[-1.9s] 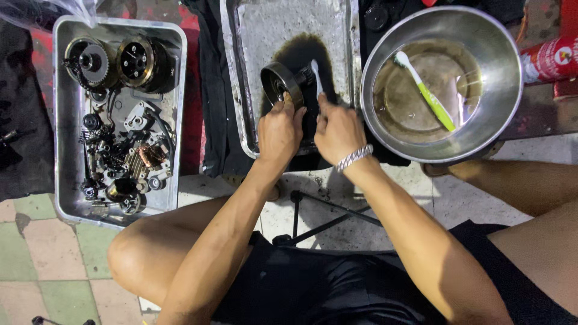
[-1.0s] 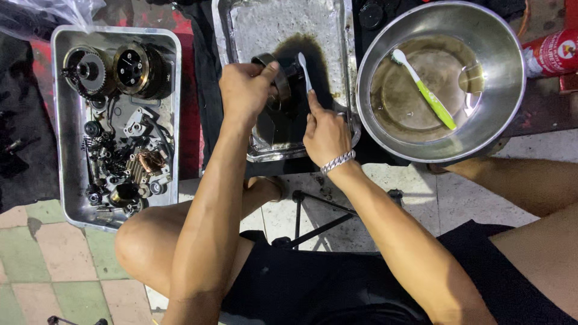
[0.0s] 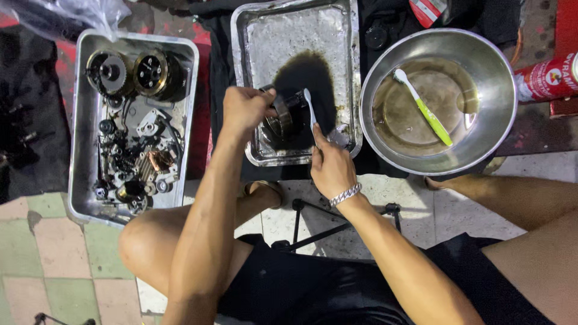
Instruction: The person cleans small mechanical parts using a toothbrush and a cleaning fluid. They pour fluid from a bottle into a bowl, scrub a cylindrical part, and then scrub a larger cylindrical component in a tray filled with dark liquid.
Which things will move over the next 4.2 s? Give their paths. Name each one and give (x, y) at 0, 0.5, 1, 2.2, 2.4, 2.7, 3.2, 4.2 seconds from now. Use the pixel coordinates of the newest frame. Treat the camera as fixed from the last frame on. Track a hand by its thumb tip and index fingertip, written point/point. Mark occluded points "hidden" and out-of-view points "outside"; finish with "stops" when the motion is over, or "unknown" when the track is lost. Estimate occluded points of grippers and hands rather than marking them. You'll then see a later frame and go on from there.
round metal clutch drum with geared hub: (278, 114) (278, 97) (281, 94) (287, 100) (285, 100) (283, 101) (285, 120) (287, 119)
white and grey toothbrush: (312, 117) (318, 123) (310, 125) (318, 117) (307, 125) (311, 125) (320, 129) (321, 133)
left hand: (274, 89)/(270, 100) (285, 101)/(277, 105) (289, 95)/(279, 105) (292, 94)/(280, 108) (292, 94)/(279, 108) (292, 94)/(279, 109) (305, 131)/(297, 133) (299, 115)/(294, 120)
right hand: (316, 149)/(316, 124) (322, 147)/(322, 124) (313, 155)/(314, 130) (315, 152)/(318, 128) (311, 157)/(312, 131) (313, 156)/(314, 130) (325, 159)/(324, 136) (324, 158)/(325, 134)

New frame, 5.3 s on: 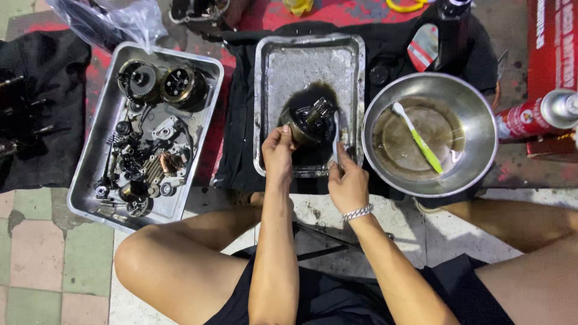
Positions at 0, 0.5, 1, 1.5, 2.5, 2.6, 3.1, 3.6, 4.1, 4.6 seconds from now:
round metal clutch drum with geared hub: (305, 123) (297, 133) (301, 129) (300, 127) (304, 129) (304, 129) (306, 128) (303, 130) stops
white and grey toothbrush: (337, 137) (326, 144) (330, 125) (324, 142) (321, 145) (325, 147) (311, 133) (327, 119) (320, 143) (319, 135)
left hand: (285, 127)/(294, 135) (281, 139)/(278, 139) (293, 131)/(291, 116) (301, 131)/(301, 111) stops
right hand: (332, 161)/(338, 140) (326, 170)/(329, 149) (334, 149)/(335, 129) (329, 170)/(326, 150) (327, 173)/(325, 149) (328, 174)/(326, 153) (317, 168)/(316, 147) (332, 148)/(328, 125) (330, 169)/(323, 148) (331, 168)/(325, 143)

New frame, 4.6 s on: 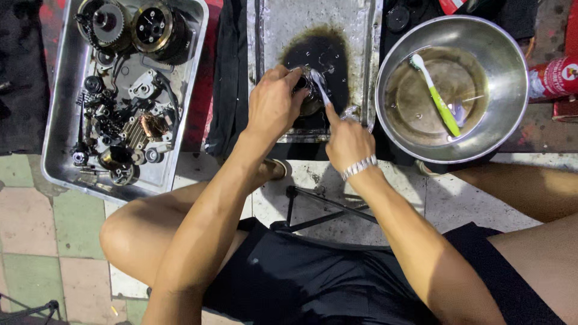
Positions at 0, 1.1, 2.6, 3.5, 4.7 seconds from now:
round metal clutch drum with geared hub: (305, 92) (307, 91) (316, 94) (320, 92) (319, 88)
white and grey toothbrush: (325, 97) (332, 101) (326, 119) (335, 107) (342, 106)
left hand: (305, 92)/(302, 70) (307, 92)/(303, 69) (312, 91)/(308, 73) (317, 87)/(311, 73) (319, 83)/(312, 68)
right hand: (339, 135)/(333, 106) (339, 136)/(335, 112) (332, 151)/(330, 126) (340, 146)/(340, 116) (346, 138)/(346, 109)

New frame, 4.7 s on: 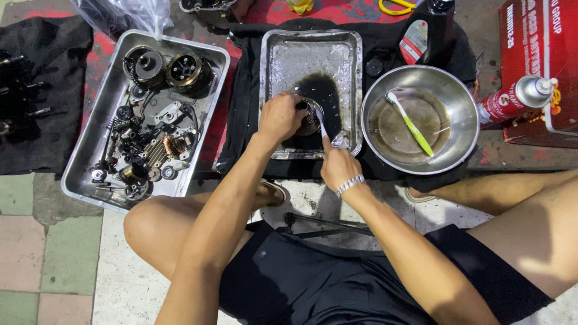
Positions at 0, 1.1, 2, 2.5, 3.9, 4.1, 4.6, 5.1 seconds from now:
white and grey toothbrush: (323, 132) (321, 123) (316, 128) (320, 122) (325, 133) (318, 135) (316, 122) (317, 126)
right hand: (327, 156)/(326, 135) (327, 132)/(331, 135) (322, 140)/(326, 149) (326, 132)/(331, 141) (331, 143)/(334, 151) (324, 144)/(327, 153) (319, 135)/(321, 145) (318, 136)/(320, 146)

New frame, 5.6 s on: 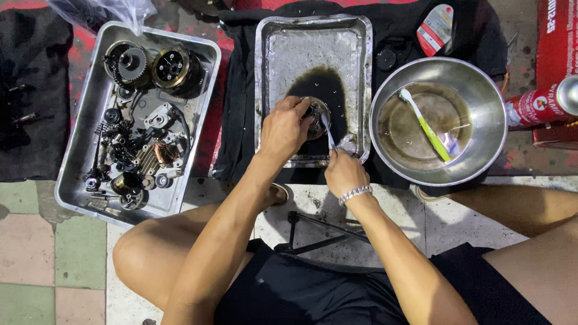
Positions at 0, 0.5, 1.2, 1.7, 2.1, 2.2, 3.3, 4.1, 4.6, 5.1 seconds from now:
white and grey toothbrush: (330, 137) (335, 134) (321, 118) (322, 137) (317, 137) (320, 135) (320, 132) (321, 134) (321, 133) (322, 121)
right hand: (332, 147)/(335, 154) (339, 147)/(341, 152) (325, 134)/(330, 143) (323, 146)/(328, 155) (322, 148)/(316, 167) (323, 147)/(316, 166) (321, 146)/(314, 164) (326, 147)/(322, 165) (326, 148)/(322, 167) (328, 138)/(332, 147)

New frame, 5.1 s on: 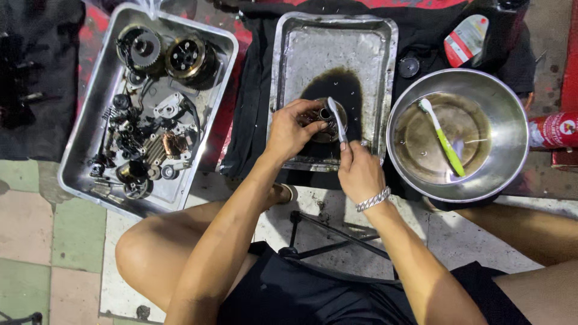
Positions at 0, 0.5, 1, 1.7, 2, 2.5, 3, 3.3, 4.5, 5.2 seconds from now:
white and grey toothbrush: (340, 127) (347, 129) (351, 115) (328, 107) (323, 105) (332, 106) (334, 98) (344, 96) (359, 115) (360, 135)
right hand: (345, 146)/(348, 155) (350, 147)/(357, 153) (371, 119)/(371, 113) (341, 95)/(341, 85) (335, 100)/(326, 89) (325, 108)/(333, 103) (328, 96)/(331, 97) (338, 96)/(341, 94) (365, 110)/(357, 109) (364, 134)/(358, 124)

